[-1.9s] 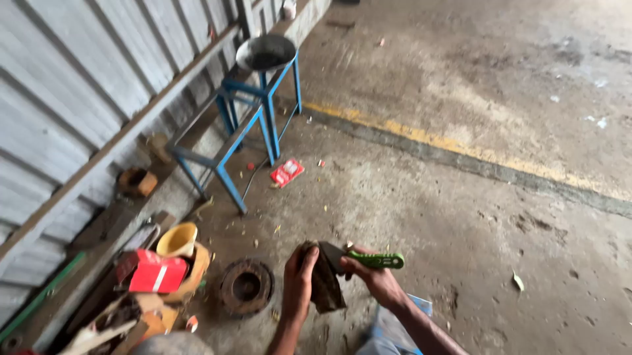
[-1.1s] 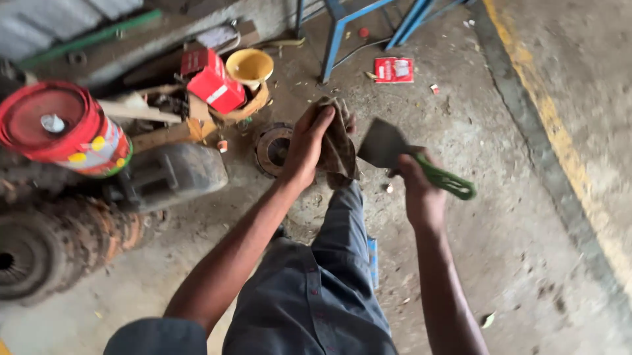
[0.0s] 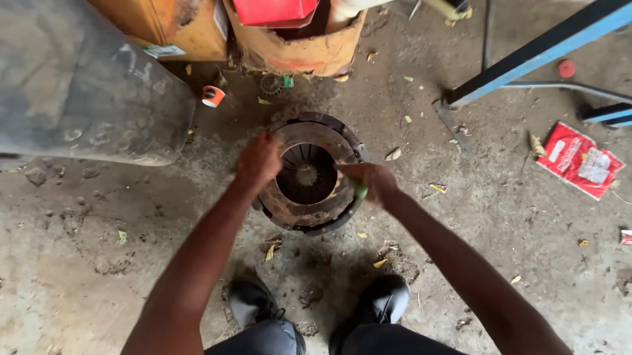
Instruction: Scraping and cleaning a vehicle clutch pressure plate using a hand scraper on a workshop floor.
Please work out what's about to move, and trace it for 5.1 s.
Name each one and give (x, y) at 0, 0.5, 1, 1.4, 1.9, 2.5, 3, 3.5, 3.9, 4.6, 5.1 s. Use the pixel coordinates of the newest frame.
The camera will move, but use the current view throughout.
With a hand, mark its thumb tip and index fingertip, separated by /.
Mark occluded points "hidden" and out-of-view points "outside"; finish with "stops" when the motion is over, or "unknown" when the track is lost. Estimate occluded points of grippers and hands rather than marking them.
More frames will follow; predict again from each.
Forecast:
green-handled scraper: (357, 184) (323, 128) (324, 151) (329, 173) (327, 183) (311, 197) (315, 207) (313, 200) (311, 199) (306, 190) (314, 197)
left hand: (274, 154)/(270, 138) (274, 148)/(269, 141) (273, 148)/(255, 125) (273, 159)/(261, 138) (266, 168)/(260, 145) (269, 209)/(265, 188) (269, 217)/(267, 196) (271, 222)/(271, 198) stops
right hand: (346, 177)/(335, 168) (316, 132)/(308, 125) (323, 147)/(314, 142) (325, 165)/(313, 163) (324, 173)/(309, 175) (307, 198)/(297, 193) (314, 211)/(300, 202) (303, 203)/(300, 202) (309, 203)/(309, 203) (303, 200)/(306, 203) (309, 202)/(312, 203)

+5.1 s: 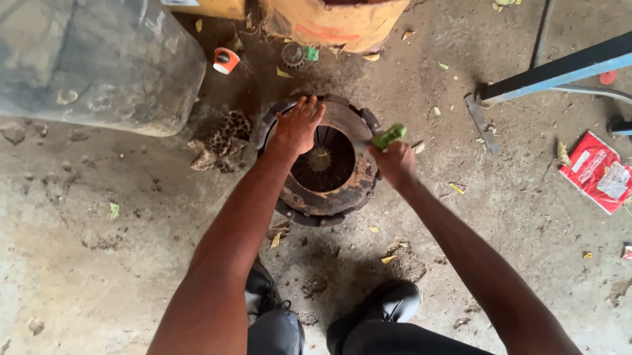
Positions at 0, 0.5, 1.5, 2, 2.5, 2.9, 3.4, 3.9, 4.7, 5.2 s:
green-handled scraper: (381, 141) (387, 147) (392, 152) (396, 148) (392, 155) (393, 145) (398, 147) (368, 216) (374, 203) (378, 199)
right hand: (372, 143)/(372, 144) (374, 146)/(377, 147) (377, 156)/(378, 154) (382, 157)/(384, 153) (382, 153)/(384, 157) (377, 147)/(379, 148) (377, 152)/(381, 151) (358, 205)/(349, 198) (372, 184)/(361, 183) (374, 184)/(366, 177)

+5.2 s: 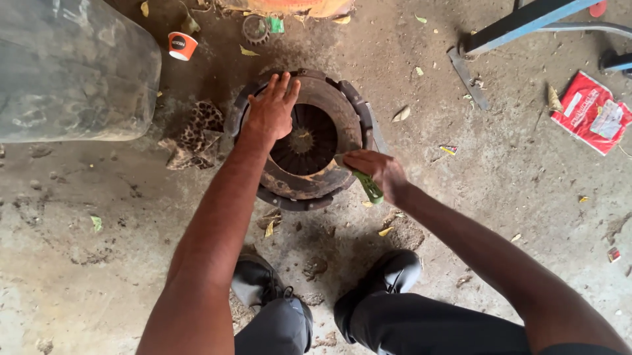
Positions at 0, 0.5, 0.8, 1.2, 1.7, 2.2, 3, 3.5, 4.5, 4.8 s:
green-handled scraper: (361, 177) (362, 174) (360, 157) (360, 147) (357, 142) (358, 150) (342, 124) (341, 123) (387, 133) (411, 117)
rusty clutch pressure plate: (300, 139) (300, 139) (300, 139) (300, 139) (300, 139) (300, 139) (300, 139) (300, 139) (300, 144) (303, 153)
left hand: (288, 118)/(297, 82) (291, 118)/(296, 80) (291, 117)/(297, 80) (291, 119)/(298, 82) (291, 118)/(297, 80) (288, 118)/(295, 82) (283, 116)/(297, 84) (295, 120)/(304, 85) (251, 109)/(235, 109) (318, 119)/(299, 100)
right hand: (355, 163)/(346, 156) (355, 159)/(346, 152) (353, 141)/(343, 138) (356, 133)/(344, 133) (352, 132)/(341, 128) (349, 137)/(337, 135) (336, 118)/(322, 111) (336, 120)/(325, 111) (368, 140)/(370, 134) (381, 139)/(381, 132)

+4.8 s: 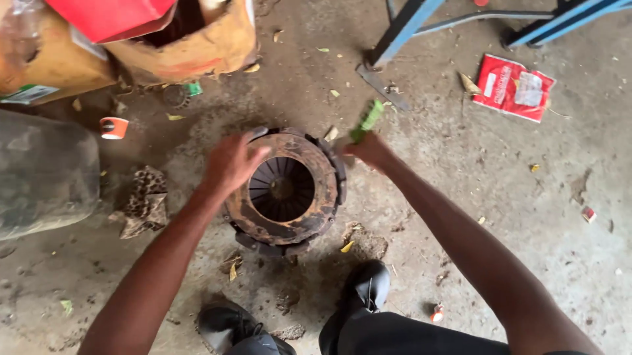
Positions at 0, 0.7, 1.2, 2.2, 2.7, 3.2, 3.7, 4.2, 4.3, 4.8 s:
green-handled scraper: (361, 128) (295, 154) (286, 144) (246, 152) (240, 157) (217, 168) (265, 119) (286, 135) (289, 137) (291, 131)
rusty clutch pressure plate: (281, 190) (281, 190) (281, 190) (291, 202) (290, 202) (286, 199) (313, 150) (312, 134) stops
light grey metal strip: hidden hidden hidden (325, 116) (350, 113) (344, 135) (378, 123) (413, 109) stops
long dark metal blade: (382, 88) (382, 88) (382, 88) (382, 88) (382, 88) (382, 88) (382, 88) (382, 88) (380, 72) (393, 72)
left hand: (269, 152)/(251, 141) (306, 146)/(304, 146) (298, 136)/(297, 135) (266, 151)/(259, 146) (252, 151)/(241, 145) (231, 164)/(219, 163) (272, 113)/(259, 106) (296, 127)/(286, 130) (300, 127)/(290, 133) (294, 124)/(286, 120)
right hand: (339, 155)/(341, 149) (340, 137)/(333, 148) (332, 118)/(326, 121) (324, 131)/(330, 120) (342, 128)/(342, 121) (325, 160)/(335, 162) (384, 108)/(390, 116) (391, 105)/(394, 95) (385, 105)/(393, 98) (396, 96)/(400, 98)

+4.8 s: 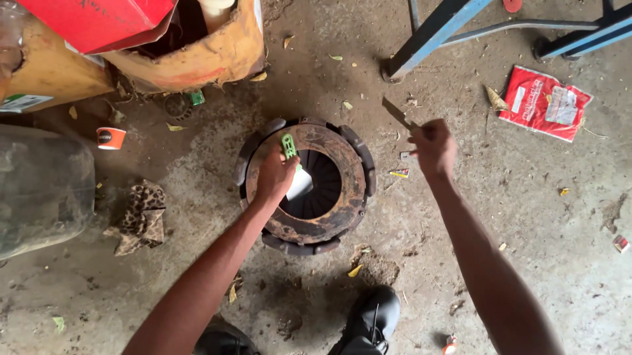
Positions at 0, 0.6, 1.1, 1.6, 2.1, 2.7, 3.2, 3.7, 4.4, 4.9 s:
green-handled scraper: (294, 166) (300, 154) stops
long dark metal blade: (405, 119) (497, 256) (537, 251) (426, 186) (412, 211) (399, 227) (406, 168) (384, 158) (375, 168) (379, 188)
left hand: (298, 158)/(290, 152) (380, 154)/(384, 164) (359, 157)/(356, 153) (336, 175)/(335, 142) (331, 180)/(332, 141) (331, 172)/(334, 137) (323, 172)/(337, 142) (321, 176)/(335, 147) (317, 176)/(331, 146) (315, 178)/(331, 150)
right hand: (413, 129)/(417, 129) (452, 156)/(450, 159) (420, 175)/(414, 164) (385, 189)/(380, 185) (381, 204)/(374, 193) (378, 192)/(367, 178) (382, 159)/(383, 158) (375, 160)/(378, 158) (373, 166)/(378, 166) (368, 182)/(364, 182)

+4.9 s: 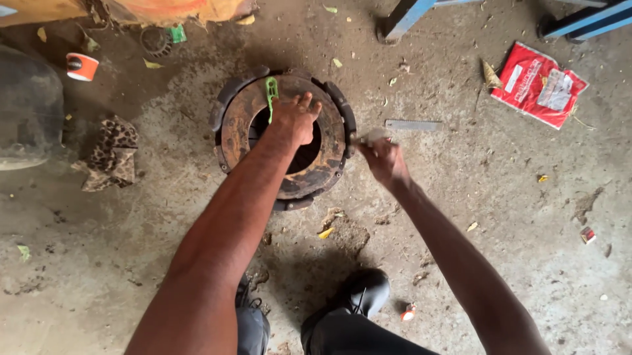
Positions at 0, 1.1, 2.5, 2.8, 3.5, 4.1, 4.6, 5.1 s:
green-handled scraper: (272, 103) (272, 103) (272, 103) (272, 103) (272, 103) (272, 103) (272, 103) (282, 146)
long dark metal blade: (373, 139) (385, 134) (392, 115) (385, 139) (381, 122) (391, 65) (400, 96) (400, 96)
left hand: (300, 135)/(320, 104) (308, 132)/(325, 102) (311, 130)/(329, 99) (312, 129)/(329, 99) (314, 131)/(330, 97) (323, 121)/(339, 91) (273, 82)/(269, 60) (247, 121)/(238, 77)
right hand: (358, 143)/(353, 143) (372, 142)/(369, 142) (379, 125)/(374, 127) (372, 139)/(371, 139) (362, 105)/(362, 103) (395, 89)/(401, 83) (314, 115)/(318, 100) (284, 138)/(276, 130)

